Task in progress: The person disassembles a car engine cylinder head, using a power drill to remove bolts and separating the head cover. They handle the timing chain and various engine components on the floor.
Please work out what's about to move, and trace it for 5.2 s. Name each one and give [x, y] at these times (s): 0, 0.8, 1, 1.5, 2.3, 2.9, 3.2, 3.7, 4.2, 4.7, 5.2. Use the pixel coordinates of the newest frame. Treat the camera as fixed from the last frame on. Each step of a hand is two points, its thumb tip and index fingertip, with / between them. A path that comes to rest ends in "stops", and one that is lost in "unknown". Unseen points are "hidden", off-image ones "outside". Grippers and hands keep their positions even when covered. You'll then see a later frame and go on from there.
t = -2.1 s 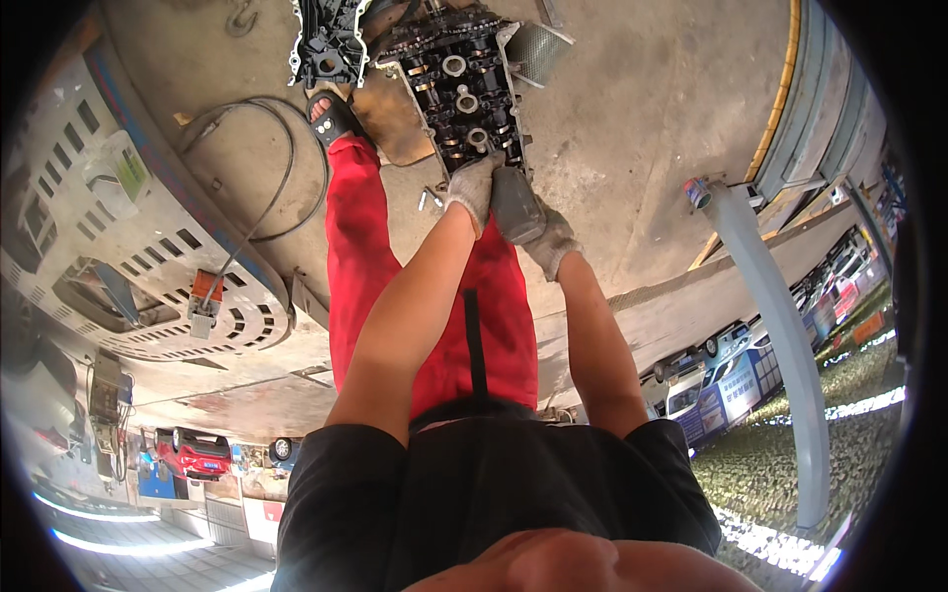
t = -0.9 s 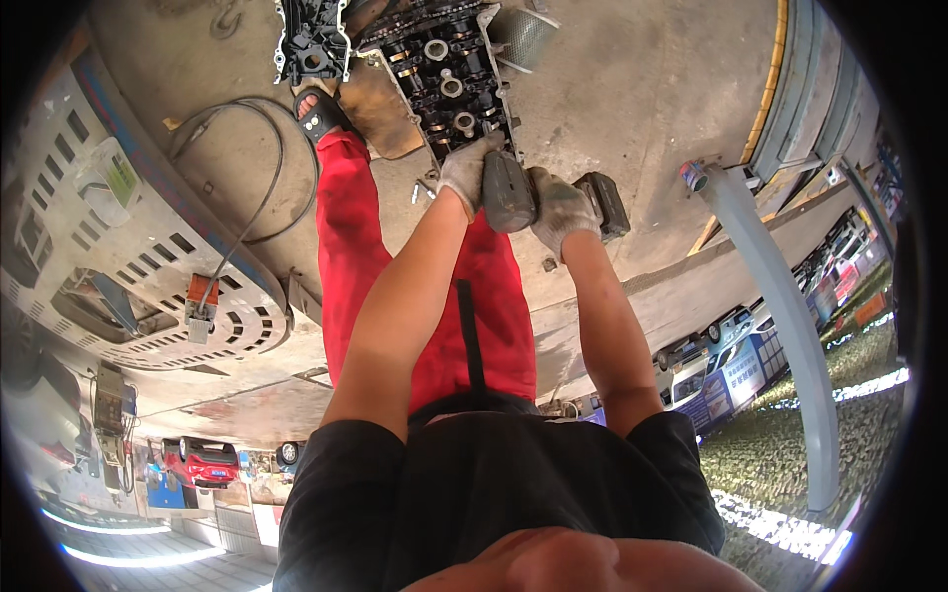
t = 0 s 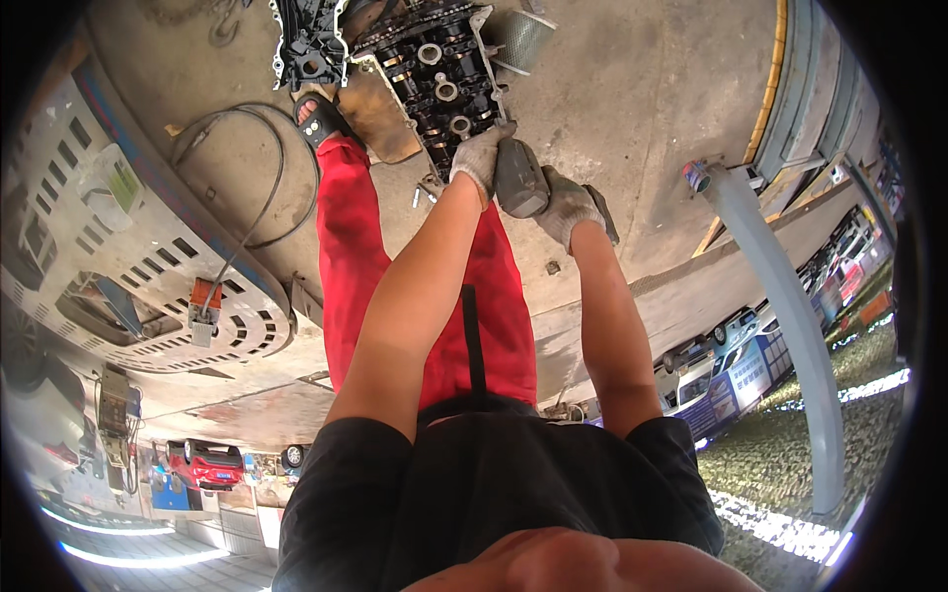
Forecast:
dark cordless impact driver: [524, 181] [501, 158] [501, 154] [502, 150] [524, 143] [505, 128] [498, 108] [499, 110] [519, 108] [517, 93] [518, 186]
left hand: [511, 126]/[512, 132] [483, 101]/[493, 104] [480, 99]/[493, 102] [480, 94]/[491, 100] [501, 89]/[506, 95] [473, 71]/[486, 81] [461, 57]/[475, 59] [468, 54]/[480, 61] [485, 48]/[495, 55] [484, 40]/[494, 47] [489, 128]/[500, 130]
right hand: [528, 195]/[539, 175] [502, 172]/[517, 154] [496, 164]/[519, 155] [497, 162]/[519, 147] [523, 166]/[533, 143] [504, 145]/[518, 120] [496, 131]/[512, 108] [503, 135]/[512, 107] [514, 133]/[527, 107] [516, 125]/[528, 95] [532, 193]/[541, 176]

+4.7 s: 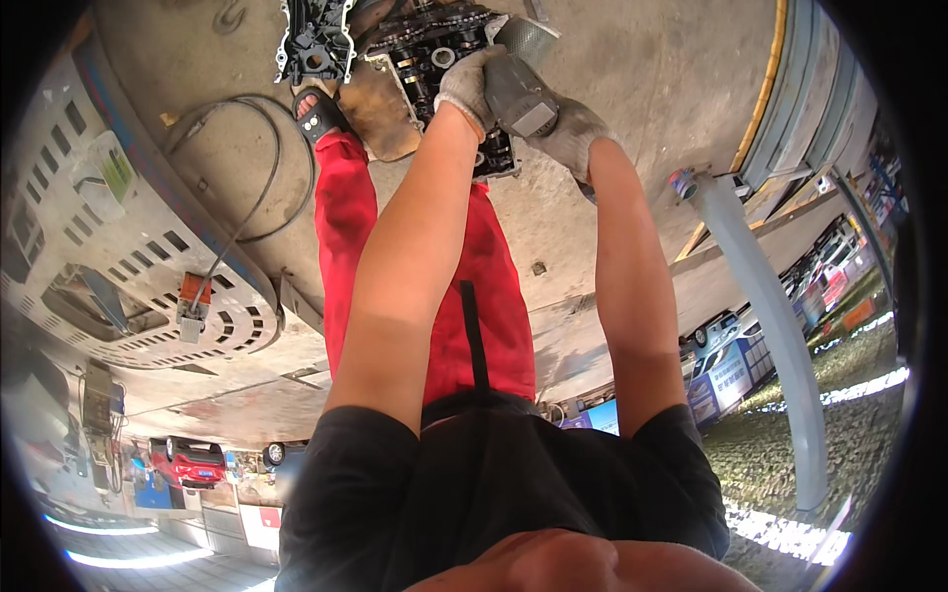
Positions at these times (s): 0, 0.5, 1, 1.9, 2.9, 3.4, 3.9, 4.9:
dark cordless impact driver: [524, 101] [519, 190] [509, 228] [509, 219] [522, 209] [503, 232] [474, 227] [466, 237]
left hand: [496, 47]/[505, 54] [495, 133]/[504, 136] [496, 173]/[496, 173] [497, 169]/[498, 167] [517, 166]/[517, 158] [485, 182]/[493, 182] [465, 176]/[470, 181] [450, 184]/[459, 192]
right hand: [523, 132]/[534, 104] [533, 198]/[541, 181] [509, 236]/[518, 220] [516, 233]/[526, 214] [526, 223]/[534, 212] [511, 242]/[518, 225] [485, 247]/[495, 226] [491, 254]/[491, 229]

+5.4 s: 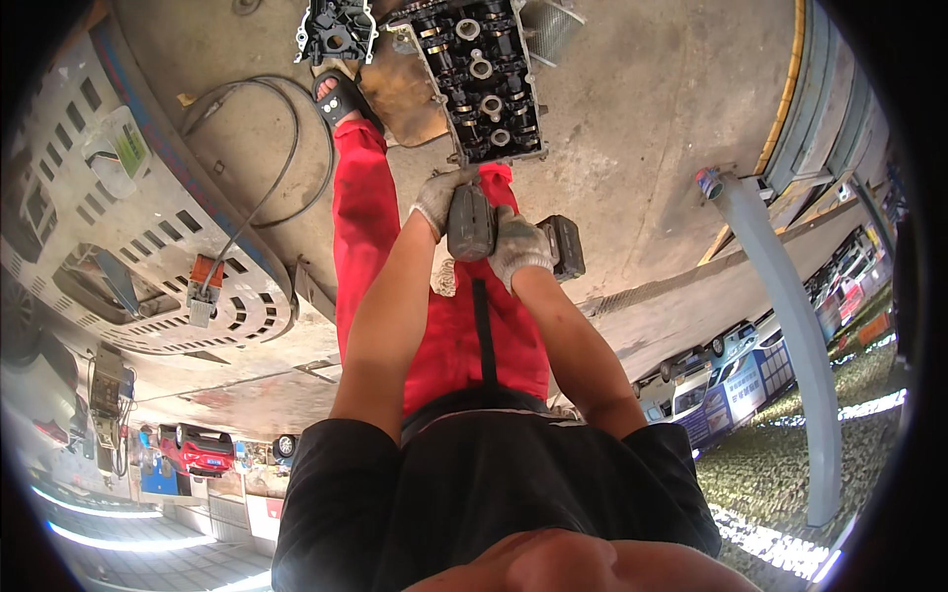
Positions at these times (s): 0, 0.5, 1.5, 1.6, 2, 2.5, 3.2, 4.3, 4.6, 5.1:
dark cordless impact driver: [478, 223] [477, 219] [493, 211] [499, 218] [591, 242] [611, 111] [608, 41] stops
engine block with exposed camshafts: [476, 70] [476, 70] [476, 70] [476, 70] [476, 70] [458, 72] [475, 71] [497, 105] [525, 119] [522, 143]
left hand: [470, 166]/[476, 177] [472, 160]/[478, 168] [475, 155]/[479, 162] [480, 160]/[485, 167] [523, 169]/[517, 169] outside outside/[374, 9] [516, 108]/[478, 100] [548, 201]/[519, 169] [515, 227]/[479, 218]
right hand: [494, 241]/[506, 220] [493, 241]/[507, 220] [516, 235]/[520, 202] [517, 244]/[524, 204] [583, 252]/[586, 238] [607, 136]/[615, 136] outside [534, 96]/[525, 83] [564, 168]/[568, 140] [560, 177]/[565, 160]

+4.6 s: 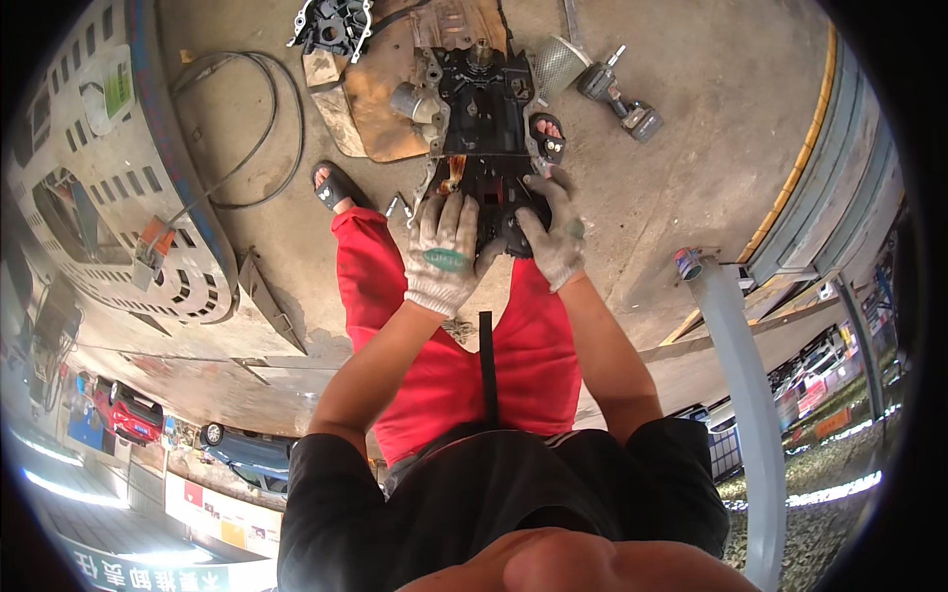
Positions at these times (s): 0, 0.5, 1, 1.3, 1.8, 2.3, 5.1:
engine block with exposed camshafts: [484, 141] [483, 168] [481, 189] [487, 209] [473, 206] stops
left hand: [496, 240]/[468, 197] [458, 264]/[422, 246] [434, 265]/[441, 266] [448, 279]/[457, 273] [457, 293]/[455, 284] [479, 374]/[481, 371] [516, 26]/[525, 39]
right hand: [524, 208]/[536, 177] [521, 220]/[534, 203] [504, 251]/[506, 231] [507, 266]/[511, 249] [579, 255]/[584, 228] [714, 320]/[709, 310] unknown

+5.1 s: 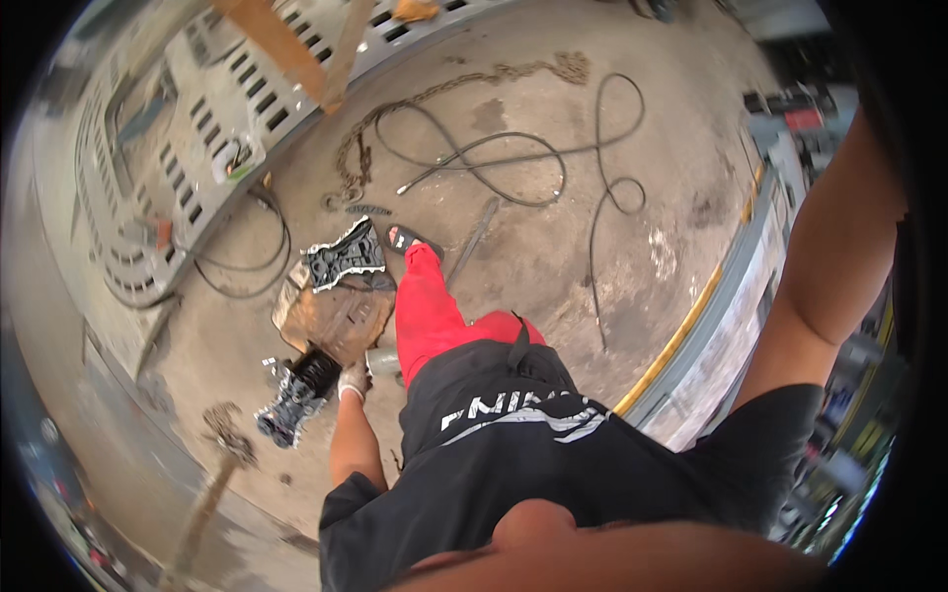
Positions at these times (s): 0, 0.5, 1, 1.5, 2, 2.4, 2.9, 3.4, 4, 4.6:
timing chain loop: [363, 157] [363, 157] [363, 157] [363, 157] [369, 165] [369, 169] [385, 174] [373, 281] [340, 464] [250, 449]
left hand: [368, 354]/[371, 357] [332, 303]/[336, 307] [421, 345]/[425, 353] [448, 306]/[445, 319] [533, 342]/[530, 354] [523, 336]/[525, 345] [531, 334]/[530, 340] [413, 268]/[413, 273] [371, 473]/[370, 467] [284, 475]/[290, 471]

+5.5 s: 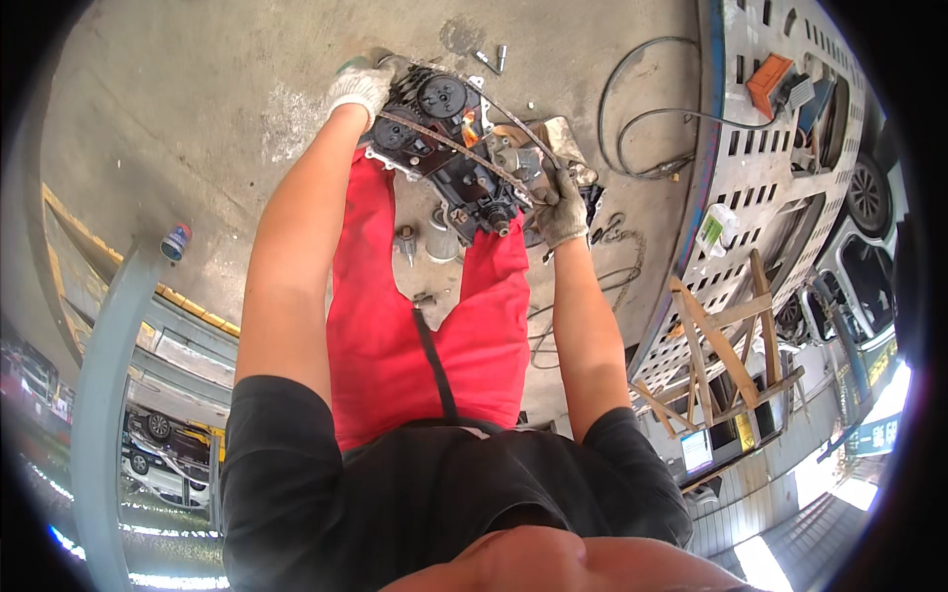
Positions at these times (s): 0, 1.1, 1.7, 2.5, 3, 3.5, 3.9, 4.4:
timing chain loop: [471, 133] [435, 155] [436, 147] [428, 145] stops
left hand: [396, 60]/[385, 61] [362, 124]/[339, 117] [370, 131]/[353, 103] [352, 130]/[338, 116] [349, 124]/[342, 119] [352, 117]/[346, 106] [343, 130]/[337, 118] [347, 139]/[332, 135]
right hand: [563, 168]/[556, 158] [494, 224]/[498, 219] [493, 225]/[496, 219] [464, 232]/[466, 230] stops

